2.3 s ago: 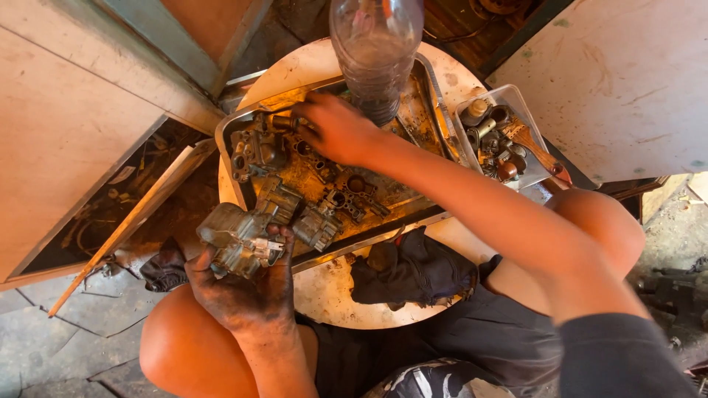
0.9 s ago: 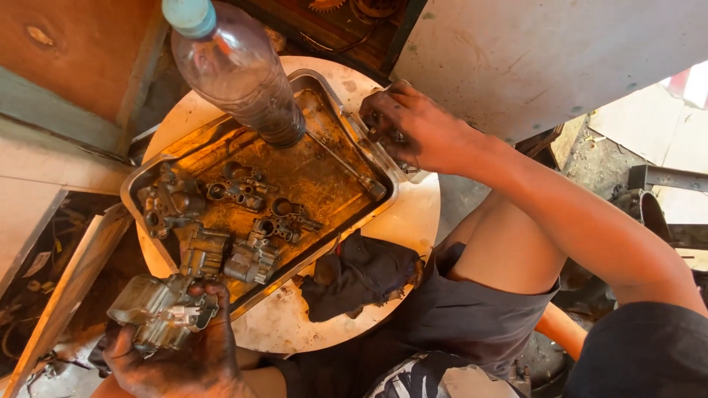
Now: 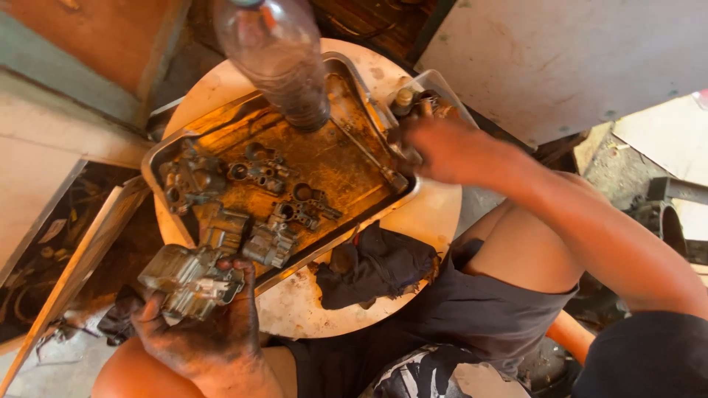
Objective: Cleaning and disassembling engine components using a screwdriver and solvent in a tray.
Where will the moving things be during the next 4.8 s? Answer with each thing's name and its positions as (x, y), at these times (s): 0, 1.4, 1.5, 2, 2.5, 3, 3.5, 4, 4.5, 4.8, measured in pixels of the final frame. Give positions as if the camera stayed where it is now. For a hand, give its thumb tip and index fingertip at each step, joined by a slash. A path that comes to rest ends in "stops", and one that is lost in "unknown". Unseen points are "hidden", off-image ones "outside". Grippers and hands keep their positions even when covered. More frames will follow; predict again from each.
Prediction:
grey metal carburetor with float bowl: (190, 283) (186, 287) (187, 287) (190, 284) (199, 281) (201, 278) (200, 275) (203, 272) (198, 276) (241, 260)
long screwdriver with clear handle: (374, 159) (365, 159) (365, 159) (360, 160) (361, 153) (341, 179) (333, 176) stops
left hand: (159, 290)/(156, 256) (155, 297)/(155, 265) (156, 296)/(154, 266) (159, 295)/(162, 264) (163, 290)/(174, 252) (165, 286)/(178, 250) (166, 280)/(178, 249) (170, 280)/(183, 248) (183, 265)/(194, 236) (205, 264)/(218, 227)
right hand: (400, 158)/(407, 152) (342, 147)/(358, 144) (346, 138)/(357, 141) (354, 140)/(346, 148) (338, 156)/(347, 151) (349, 157)/(360, 163) (414, 126)/(422, 113) (371, 153)/(321, 148) (387, 152)/(370, 134) (441, 160)/(446, 125)

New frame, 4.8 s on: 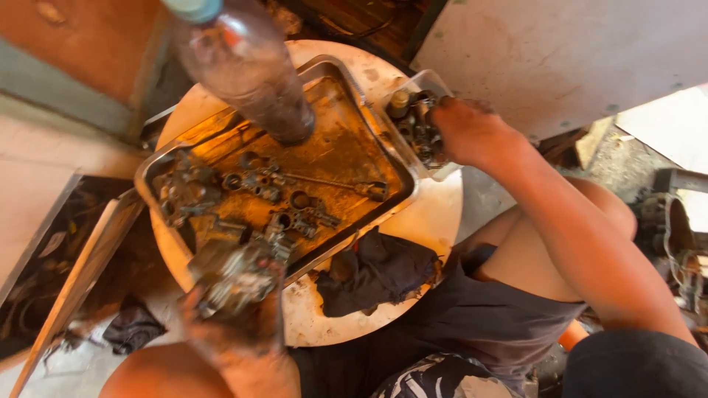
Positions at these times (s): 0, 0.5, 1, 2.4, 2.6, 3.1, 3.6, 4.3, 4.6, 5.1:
grey metal carburetor with float bowl: (236, 276) (276, 247) (286, 238) (194, 241) (191, 242) (328, 165) (337, 150) (341, 146) stops
left hand: (198, 283)/(211, 242) (251, 264)/(255, 232) (260, 255)/(244, 215) (199, 257)/(206, 250) (185, 247)/(189, 229) (306, 210)/(291, 189) (322, 240)/(273, 203) (304, 246)/(274, 201) (306, 247)/(324, 208) (265, 238)/(302, 199)
right hand: (438, 163)/(441, 127) (327, 254)/(313, 230) (327, 248)/(325, 229) (334, 194)/(322, 177) (326, 237)/(310, 203) (312, 163)/(328, 141) (338, 167)/(337, 128) (336, 260)/(293, 180) (332, 226)/(305, 189) (333, 214)/(304, 188)

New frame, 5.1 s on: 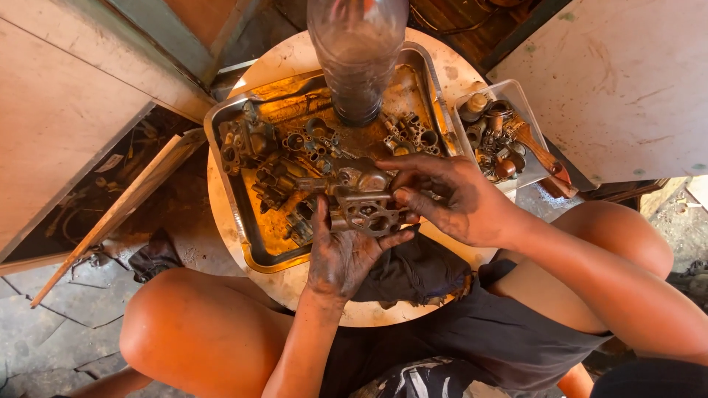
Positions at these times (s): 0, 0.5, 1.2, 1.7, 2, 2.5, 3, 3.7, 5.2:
open metal carburetor body: (362, 199) (366, 195) (391, 206) (398, 205) (390, 196) (404, 188) (402, 213) (363, 190) (369, 201)
left hand: (316, 204)/(359, 176) (391, 219)/(330, 168) (402, 238)/(362, 216) (404, 230)/(366, 181) (385, 226)/(365, 196) (410, 247)/(390, 190) (410, 241)/(375, 178) (332, 186)/(358, 178) (329, 201)/(387, 174)
right hand: (400, 195)/(378, 162) (398, 205)/(363, 160) (402, 267)/(379, 169) (409, 255)/(393, 171) (401, 218)/(389, 164) (424, 184)/(405, 179) (420, 158)/(384, 185) (415, 220)/(388, 212) (381, 247)/(363, 162)

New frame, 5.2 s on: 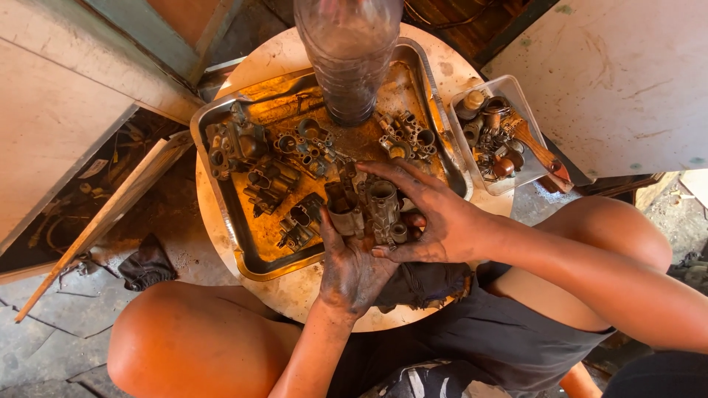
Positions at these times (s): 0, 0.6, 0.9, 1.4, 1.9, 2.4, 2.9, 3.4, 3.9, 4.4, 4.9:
open metal carburetor body: (365, 207) (368, 222) (368, 213) (421, 180) (368, 200) (340, 209) stops
small grey carburetor body: (301, 222) (301, 222) (301, 222) (301, 222) (305, 225) (280, 236) (291, 238) (290, 234) (289, 236) (294, 236) (295, 232)
left hand: (323, 208)/(384, 177) (321, 209)/(367, 181) (338, 197)/(374, 180) (398, 249)/(371, 210) (322, 237)/(290, 205) (276, 248)/(267, 222) (292, 265)/(268, 228) (293, 261)/(266, 224) (290, 263)/(265, 226) (287, 267)/(271, 227) (283, 262)/(260, 227)
right hand: (379, 256)/(359, 166) (388, 254)/(377, 193) (376, 268)/(371, 175) (424, 177)/(404, 163) (372, 227)/(355, 173) (344, 239)/(321, 188) (359, 231)/(342, 184) (383, 225)/(366, 196) (430, 169)/(433, 130) (427, 160)/(424, 134) (375, 180)/(370, 157)

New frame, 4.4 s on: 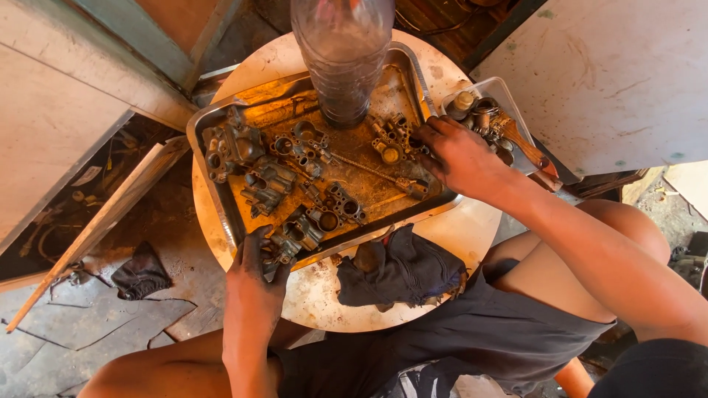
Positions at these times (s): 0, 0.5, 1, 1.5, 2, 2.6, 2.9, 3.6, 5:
metal carburetor with round cap: (232, 147) (232, 147) (232, 147) (236, 132) (210, 127) (267, 170) (290, 174) (294, 180) (342, 190)
left hand: (285, 267)/(268, 228) (281, 262)/(257, 228) (220, 192)/(185, 170) (266, 150)/(203, 118) (190, 111)/(193, 108) (214, 149)/(304, 134) (244, 146)/(300, 139) (255, 161)/(285, 150) (376, 225)/(322, 144)
right hand: (419, 159)/(416, 135) (370, 179)/(364, 157) (314, 180)/(309, 163) (328, 191)/(330, 173) (370, 182)/(360, 162) (347, 207)/(330, 162) (338, 210)/(322, 156) (339, 219)/(321, 168) (345, 201)/(336, 167)

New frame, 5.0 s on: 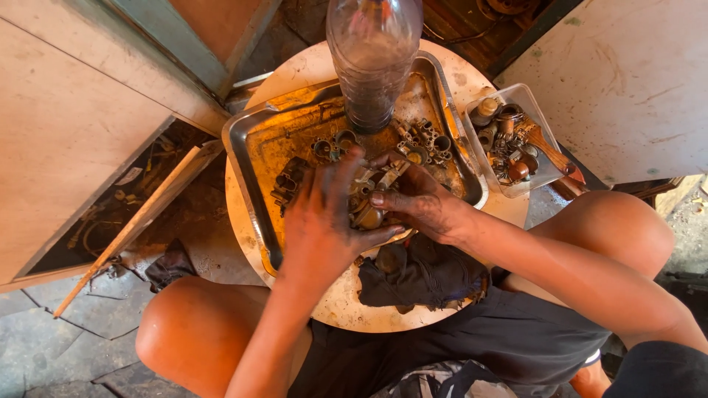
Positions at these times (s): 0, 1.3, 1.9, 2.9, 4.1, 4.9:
metal carburetor with round cap: (371, 193) (354, 193) (384, 175) (360, 177) (263, 145) (267, 148)
clear plastic bottle with blue cap: (373, 57) (373, 57) (373, 57) (373, 57) (373, 57) (333, 58)
left hand: (403, 229)/(355, 149) (322, 177)/(334, 180) (389, 217)/(322, 152) (285, 167)/(305, 173) (287, 228)/(263, 186) (276, 214)/(243, 174)
right hand: (374, 204)/(365, 172) (380, 248)/(372, 150) (419, 172)/(392, 135) (391, 148)/(364, 136) (255, 143)/(248, 116) (347, 109)/(371, 25)

